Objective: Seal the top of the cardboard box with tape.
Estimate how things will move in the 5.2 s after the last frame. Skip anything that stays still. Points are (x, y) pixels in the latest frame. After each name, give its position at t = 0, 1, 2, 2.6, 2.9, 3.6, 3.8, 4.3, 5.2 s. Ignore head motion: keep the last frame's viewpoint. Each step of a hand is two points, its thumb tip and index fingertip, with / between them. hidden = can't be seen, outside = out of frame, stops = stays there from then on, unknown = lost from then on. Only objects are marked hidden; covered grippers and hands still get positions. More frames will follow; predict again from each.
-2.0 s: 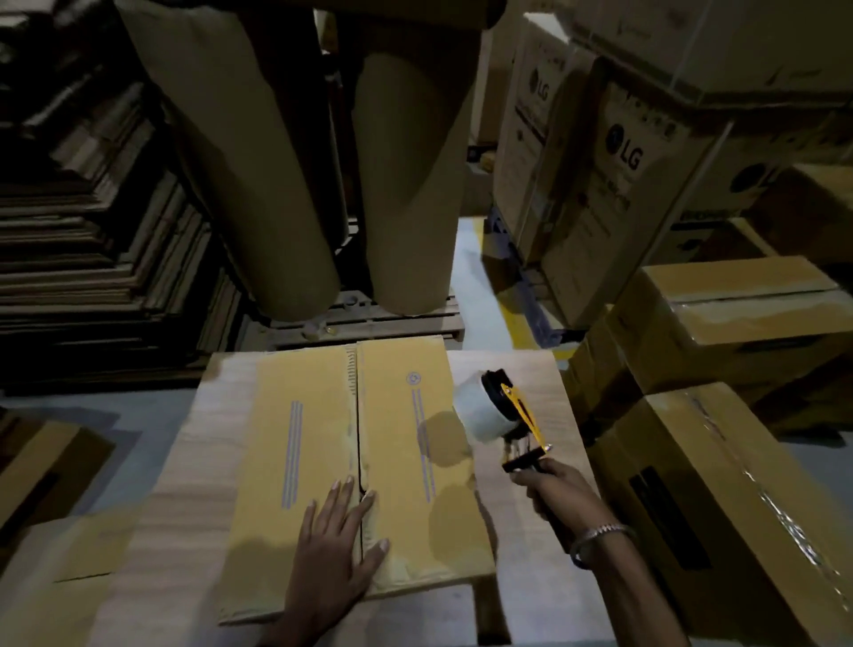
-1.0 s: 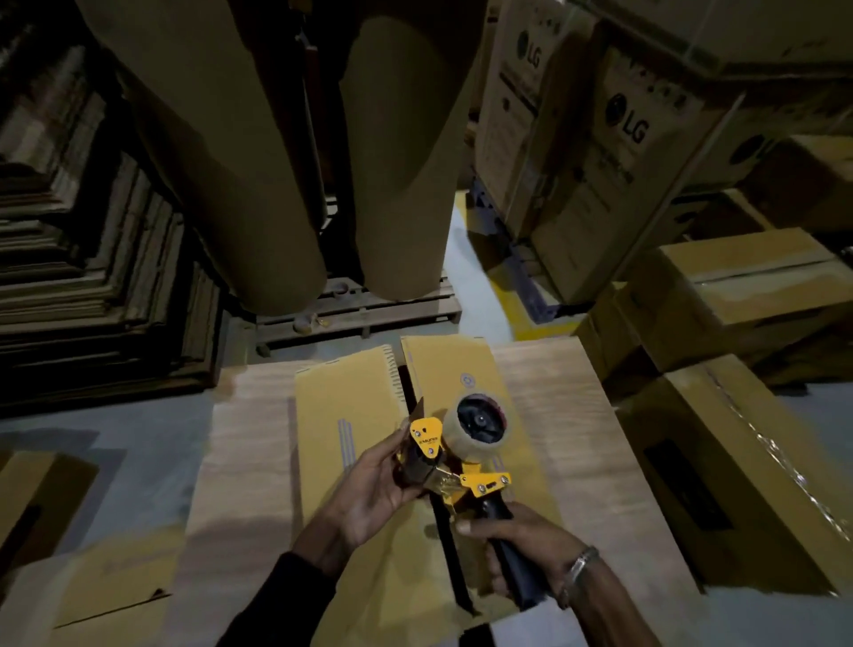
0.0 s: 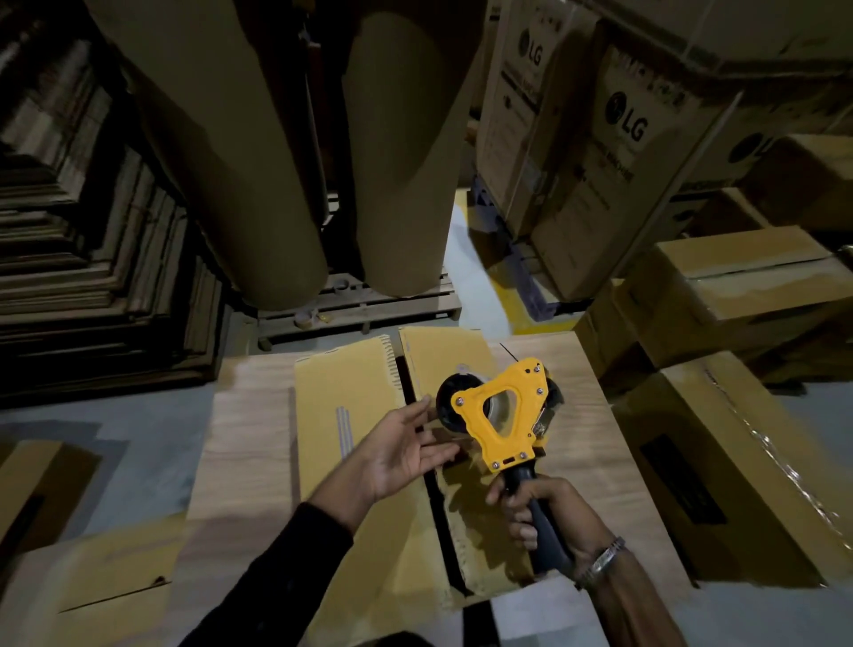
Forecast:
yellow and black tape dispenser: (503, 416) (539, 384) (492, 431) (437, 364) (432, 362) (411, 355) (414, 349) (415, 355) (405, 342)
left hand: (434, 400)/(451, 411) (440, 389)/(474, 433) (423, 417)/(431, 424) (392, 342)/(392, 348) (388, 357)/(397, 356) (382, 336)/(389, 337) (380, 333)/(388, 335) (381, 340)/(385, 340) (378, 346)/(386, 343)
right hand: (505, 508)/(488, 502) (528, 439)/(567, 429) (508, 480)/(507, 448) (420, 406)/(418, 394) (413, 404)/(414, 398) (404, 417)/(412, 402) (396, 420)/(412, 402) (397, 421)/(411, 410) (395, 384)/(412, 408)

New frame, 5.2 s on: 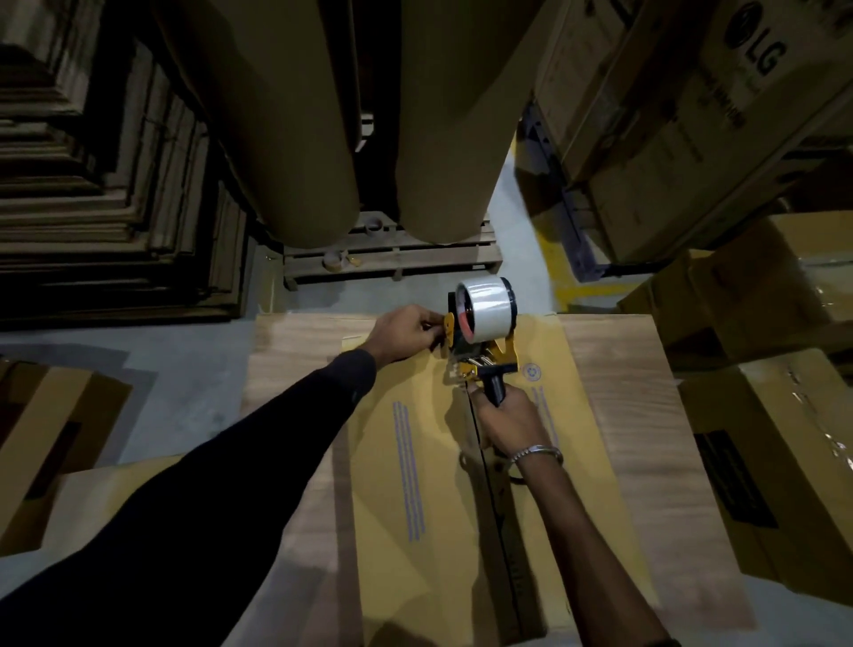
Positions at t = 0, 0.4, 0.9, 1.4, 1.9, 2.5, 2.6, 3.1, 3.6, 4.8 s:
yellow and black tape dispenser: (482, 334) (481, 348) (500, 397) (501, 402) (507, 436) (516, 493) (523, 486) (529, 551) (536, 587) outside
left hand: (442, 327)/(450, 324) (451, 326)/(452, 325) (465, 335)/(457, 323) (457, 370)/(472, 338) (458, 429)/(470, 392) (465, 440)/(480, 403) (472, 475)/(484, 442) (470, 482)/(485, 441) (478, 536)/(490, 493) outside/(525, 588)
right hand: (468, 384)/(486, 414) (472, 412)/(482, 433) (483, 470)/(494, 490) (482, 472)/(496, 491) (493, 513)/(508, 529) (513, 586)/(526, 596) (520, 577)/(531, 587) outside outside outside

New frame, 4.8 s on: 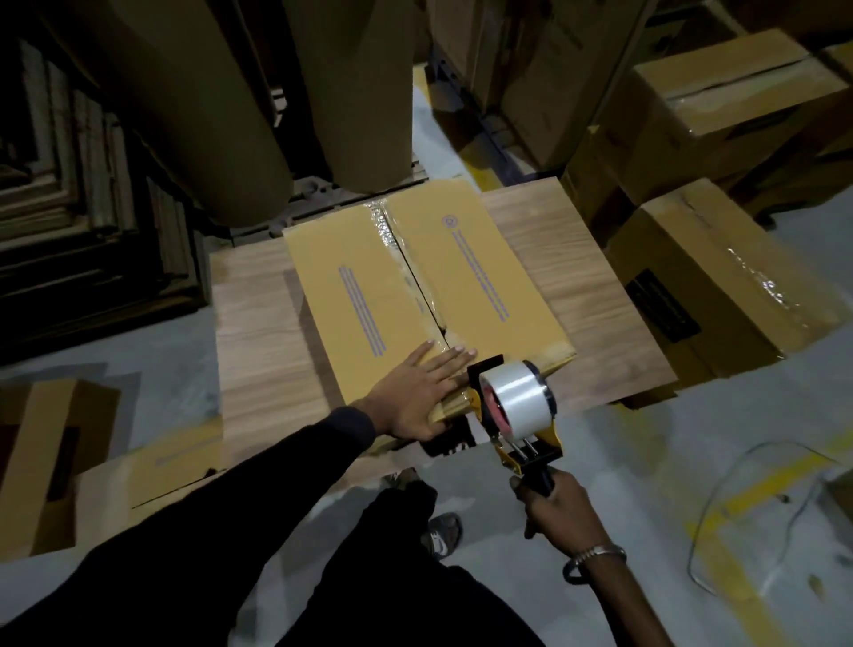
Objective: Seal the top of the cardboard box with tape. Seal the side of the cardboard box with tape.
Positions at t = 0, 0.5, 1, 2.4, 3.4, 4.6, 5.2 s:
yellow and black tape dispenser: (517, 418) (526, 419) (527, 453) (570, 292) (517, 340) (536, 232) (540, 229)
cardboard box with grey print: (424, 300) (424, 300) (424, 299) (423, 302) (446, 296) (436, 307) (442, 302)
left hand: (447, 425)/(470, 364) (451, 423)/(475, 364) (457, 422)/(478, 364) (440, 426)/(388, 365) (361, 347)/(347, 291) (333, 328)/(326, 312) (347, 358)/(349, 331)
right hand: (513, 482)/(524, 505) (517, 495)/(531, 513) (520, 534)/(527, 548) (562, 351)/(591, 368) (499, 403)/(522, 415) (551, 291)/(565, 289) (556, 296)/(567, 295)

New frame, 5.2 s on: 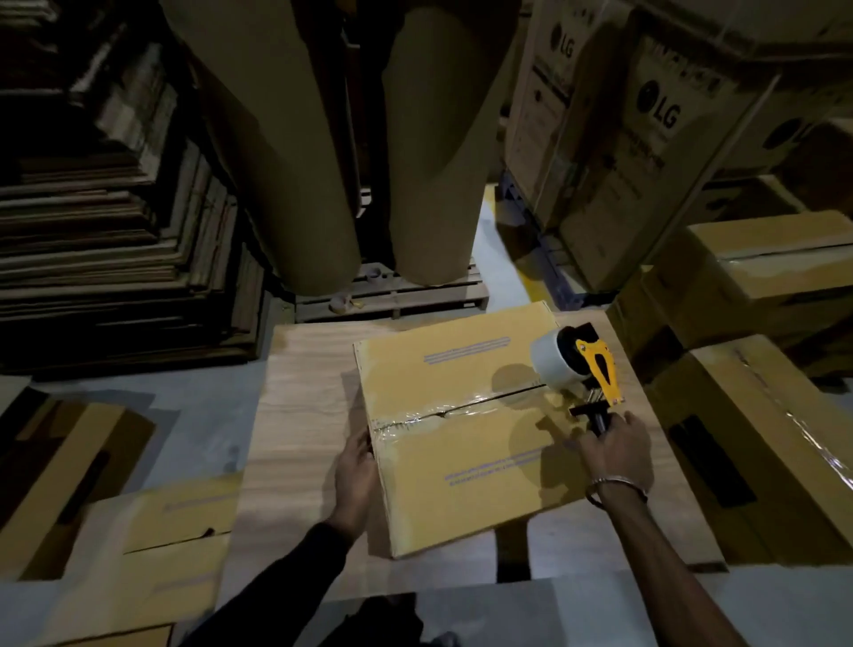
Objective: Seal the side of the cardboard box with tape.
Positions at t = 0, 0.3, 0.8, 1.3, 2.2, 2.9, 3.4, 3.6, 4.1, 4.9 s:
yellow and black tape dispenser: (580, 370) (497, 362) (420, 379) (395, 353) (383, 335) (385, 343) (364, 347) (362, 350) (378, 374) (392, 410)
cardboard box with grey print: (473, 416) (494, 413) (494, 413) (494, 413) (494, 413) (494, 413) (494, 413) (494, 413) (496, 409) (500, 408)
left hand: (372, 458)/(379, 430) (357, 465)/(352, 449) (372, 388)/(393, 409) (354, 375)/(358, 377) (350, 339)/(356, 339) (338, 358)/(359, 341) (348, 352)/(355, 352) (349, 352)/(354, 352) (356, 361)/(364, 345) (365, 381)/(369, 345)
right hand: (589, 440)/(601, 441) (503, 438)/(506, 444) (418, 447)/(413, 453) (386, 415)/(387, 421) (374, 393)/(370, 398) (372, 402)/(375, 409) (366, 403)/(372, 412) (366, 407)/(371, 417) (376, 436)/(382, 445) (374, 473)/(383, 487)

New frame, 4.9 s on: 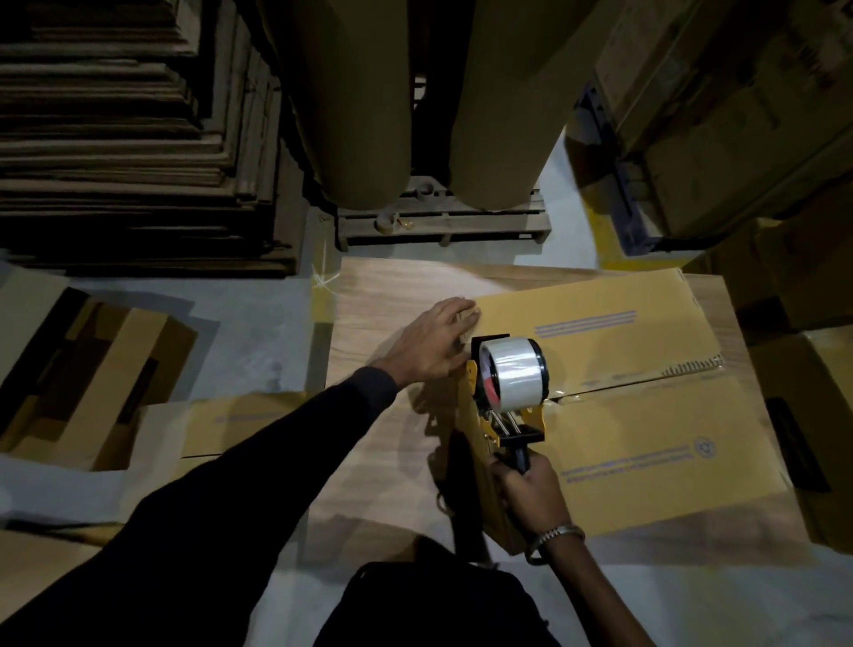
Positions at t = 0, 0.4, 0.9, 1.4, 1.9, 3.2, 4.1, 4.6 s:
yellow and black tape dispenser: (509, 394) (510, 405) (520, 427) (525, 460) (532, 497) (569, 575) (576, 625) (567, 618)
cardboard box with grey print: (613, 394) (612, 395) (605, 393) (607, 400) (602, 412) (605, 409) (609, 417) (605, 418)
left hand: (471, 350)/(475, 308) (473, 345)/(464, 300) (476, 381)/(455, 343) (480, 389)/(467, 346) (486, 462)/(492, 402) (508, 478)/(511, 432) (525, 539)/(515, 433) (528, 545)/(516, 433)
right hand: (488, 463)/(498, 479) (490, 474)/(501, 491) (505, 509)/(515, 520) (506, 544)/(515, 556) (510, 582)/(519, 596) outside outside outside

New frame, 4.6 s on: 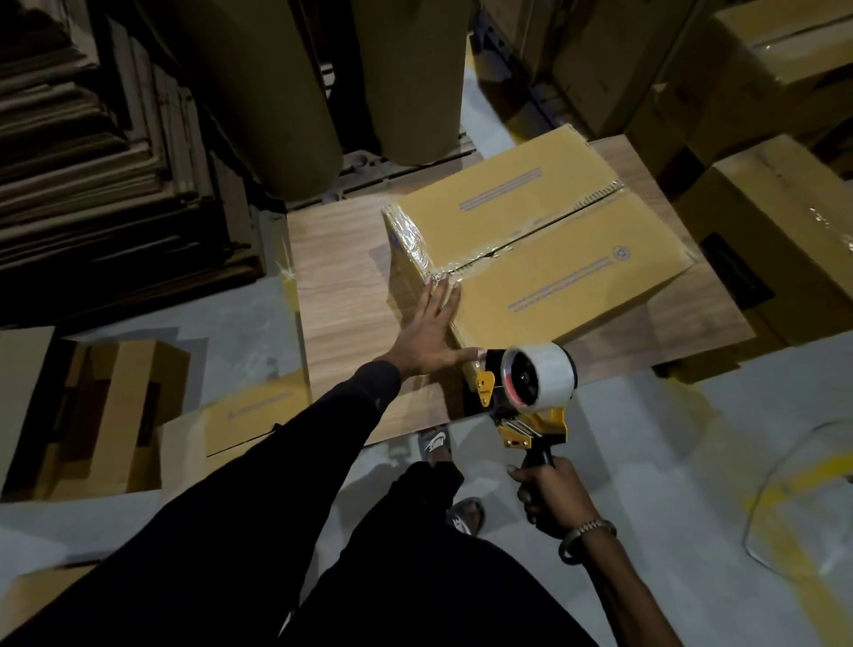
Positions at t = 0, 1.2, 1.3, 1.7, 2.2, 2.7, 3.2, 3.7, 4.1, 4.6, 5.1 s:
yellow and black tape dispenser: (529, 396) (623, 367) (635, 343) (653, 238) (636, 226) (665, 156) (673, 101) (669, 117) (674, 118) (694, 117) (648, 109)
cardboard box with grey print: (526, 247) (530, 252) (530, 252) (520, 254) (505, 259) (513, 255) stops
right hand: (511, 477)/(540, 477) (595, 441)/(605, 454) (610, 410)/(615, 427) (651, 307)/(654, 310) (639, 281)/(644, 281) (645, 221)/(647, 217) (663, 160)/(658, 177) (659, 177)/(664, 182) (651, 176)/(653, 179) (663, 175)/(663, 178) (625, 170)/(629, 176)

